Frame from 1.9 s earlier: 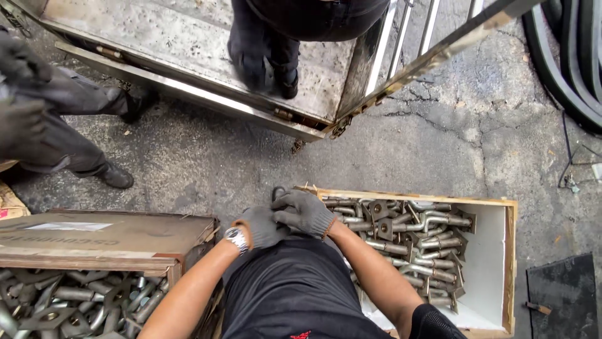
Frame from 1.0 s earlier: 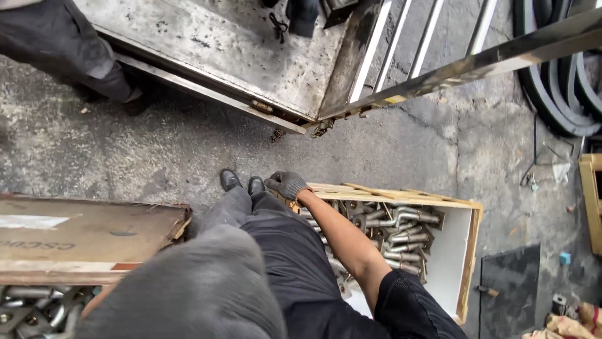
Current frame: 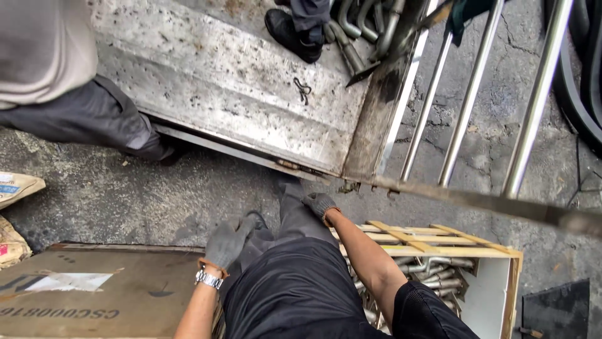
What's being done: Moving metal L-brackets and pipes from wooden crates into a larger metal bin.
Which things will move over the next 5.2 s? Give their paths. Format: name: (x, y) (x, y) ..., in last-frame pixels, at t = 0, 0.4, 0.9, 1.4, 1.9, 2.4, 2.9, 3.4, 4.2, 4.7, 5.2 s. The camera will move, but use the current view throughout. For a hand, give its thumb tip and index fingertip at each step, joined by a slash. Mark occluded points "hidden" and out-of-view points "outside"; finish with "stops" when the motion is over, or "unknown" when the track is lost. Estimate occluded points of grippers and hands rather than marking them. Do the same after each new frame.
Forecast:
bent steel anchor bolt with square plate: hidden outside outside outside outside (211, 161) outside outside outside hidden hidden
bent steel anchor bolt with square plate: (346, 49) (346, 49) (346, 49) (345, 52) (332, 115) (309, 126) (173, 266) outside hidden hidden hidden
left hand: (251, 224)/(248, 229) (262, 176)/(259, 187) (295, 128)/(290, 136) (342, 4)/(327, 5) (319, 21)/(312, 31) (236, 190)/(238, 196) outside outside outside (205, 255)/(209, 247) (294, 74)/(288, 72)
right hand: (302, 197)/(307, 201) (309, 147)/(314, 152) (340, 60)/(352, 53) (346, 61)/(356, 59) (326, 121)/(334, 125) (312, 144)/(320, 135) (188, 291)/(178, 280) outside (245, 230)/(249, 225) (270, 184)/(277, 179) (357, 65)/(367, 67)

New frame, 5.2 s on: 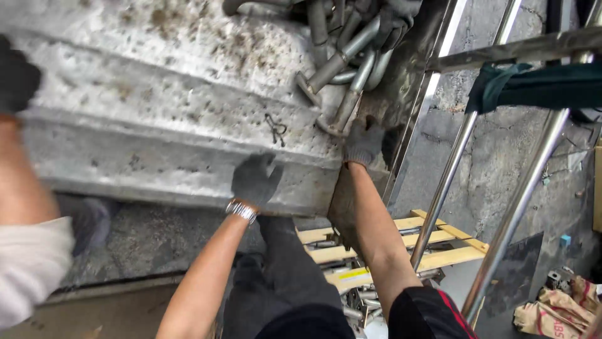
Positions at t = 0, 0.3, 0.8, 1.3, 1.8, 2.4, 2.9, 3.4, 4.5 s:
bent steel anchor bolt with square plate: (340, 59) (352, 49) (282, 132) outside outside outside hidden hidden hidden
bent steel anchor bolt with square plate: (354, 92) (358, 86) (338, 124) (205, 284) outside outside hidden hidden hidden
bent steel anchor bolt with square plate: hidden hidden hidden hidden hidden hidden hidden (318, 54) (261, 131)
left hand: (281, 167)/(271, 158) (344, 73)/(333, 51) (293, 147)/(282, 137) outside outside outside outside (239, 253)/(237, 246) (271, 139)/(264, 147)
right hand: (356, 119)/(367, 118) (340, 100)/(345, 103) (323, 140)/(323, 137) (225, 301)/(220, 289) outside outside (269, 253)/(278, 247) (312, 171)/(316, 171) (320, 119)/(322, 113)

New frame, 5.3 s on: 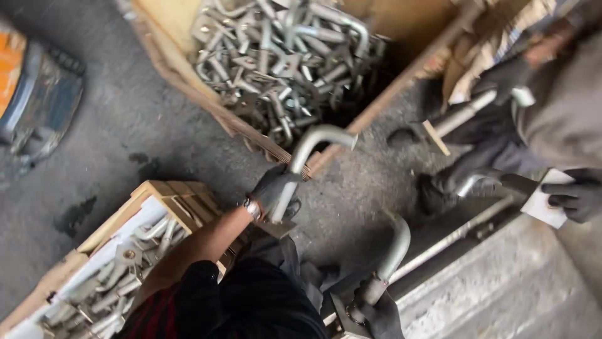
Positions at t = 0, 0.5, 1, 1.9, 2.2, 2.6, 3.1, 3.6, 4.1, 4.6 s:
bent steel anchor bolt with square plate: (294, 171) (188, 15) hidden hidden hidden hidden hidden hidden hidden hidden
bent steel anchor bolt with square plate: (386, 268) (296, 125) outside hidden hidden hidden hidden hidden hidden hidden
bent steel anchor bolt with square plate: hidden hidden hidden outside outside outside outside (367, 280) (296, 144) hidden
bent steel anchor bolt with square plate: hidden hidden hidden outside outside outside outside outside (383, 226) (275, 40)
left hand: (299, 177)/(299, 177) (204, 49)/(193, 55) (212, 87)/(202, 80) (381, 292)/(375, 278) outside outside outside (384, 305)/(391, 294) (303, 162)/(301, 153) outside
right hand: (360, 298)/(364, 286) (276, 164)/(286, 158) outside outside outside outside outside outside (372, 241)/(373, 236) (316, 93)/(319, 89)

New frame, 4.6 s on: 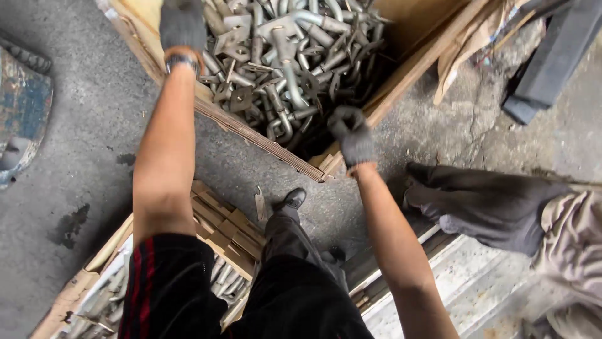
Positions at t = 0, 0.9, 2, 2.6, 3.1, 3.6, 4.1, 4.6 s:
bent steel anchor bolt with square plate: hidden hidden outside outside (355, 230) (244, 36) hidden hidden
bent steel anchor bolt with square plate: hidden hidden outside outside (429, 290) (360, 84) hidden hidden
left hand: (198, 7)/(194, 9) (411, 336)/(405, 324) outside outside (375, 219)/(362, 219) (236, 9)/(246, 24) (376, 240)/(363, 246) outside/(398, 322)
right hand: (334, 125)/(336, 119) outside outside outside (414, 293)/(413, 288) (372, 116)/(374, 105) (352, 292)/(357, 289) outside

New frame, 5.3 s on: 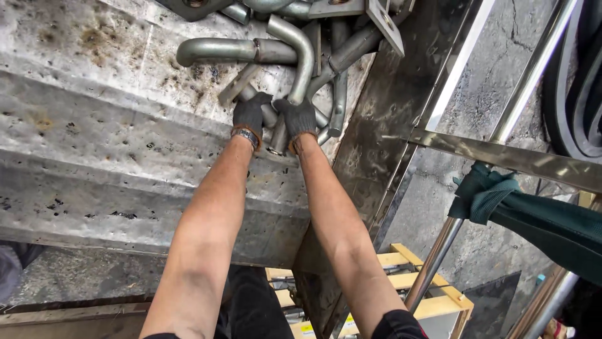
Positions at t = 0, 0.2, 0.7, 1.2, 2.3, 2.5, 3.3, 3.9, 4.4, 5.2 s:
bent steel anchor bolt with square plate: (256, 102) (244, 141) outside outside hidden hidden hidden hidden hidden hidden
bent steel anchor bolt with square plate: (297, 92) (301, 112) (230, 267) outside outside outside hidden hidden hidden hidden
bent steel anchor bolt with square plate: (252, 51) (252, 51) (252, 51) (252, 51) (252, 51) (252, 51) (252, 51) (247, 54) (186, 268) outside
bent steel anchor bolt with square plate: (343, 58) (343, 58) (343, 58) (343, 58) (343, 58) (343, 58) (343, 58) (336, 55) (280, 172) outside
left hand: (267, 90)/(263, 102) (245, 133)/(256, 139) outside outside outside outside (209, 252)/(207, 248) (246, 67)/(236, 58) (189, 288)/(174, 279) outside
right hand: (276, 102)/(285, 104) (285, 120)/(286, 122) (241, 263)/(244, 260) outside outside outside/(190, 332) (292, 163)/(308, 159) (320, 66)/(316, 62) (265, 173)/(267, 179) outside

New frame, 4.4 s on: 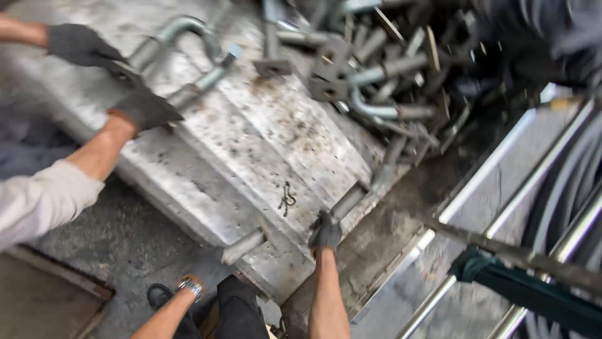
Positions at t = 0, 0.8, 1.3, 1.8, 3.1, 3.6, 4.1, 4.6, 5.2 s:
bent steel anchor bolt with square plate: (230, 254) outside outside hidden hidden hidden hidden hidden hidden
bent steel anchor bolt with square plate: (339, 212) outside outside hidden hidden hidden hidden hidden hidden
bent steel anchor bolt with square plate: hidden hidden hidden hidden (331, 162) (242, 224) outside outside outside
bent steel anchor bolt with square plate: hidden hidden hidden hidden (346, 183) (347, 170) (197, 283) outside outside
left hand: (236, 266)/(223, 256) outside outside unknown
right hand: (324, 209)/(323, 214) outside outside (179, 301)/(186, 304) (359, 173)/(367, 175) (331, 178)/(343, 180) (197, 300)/(200, 291) outside outside

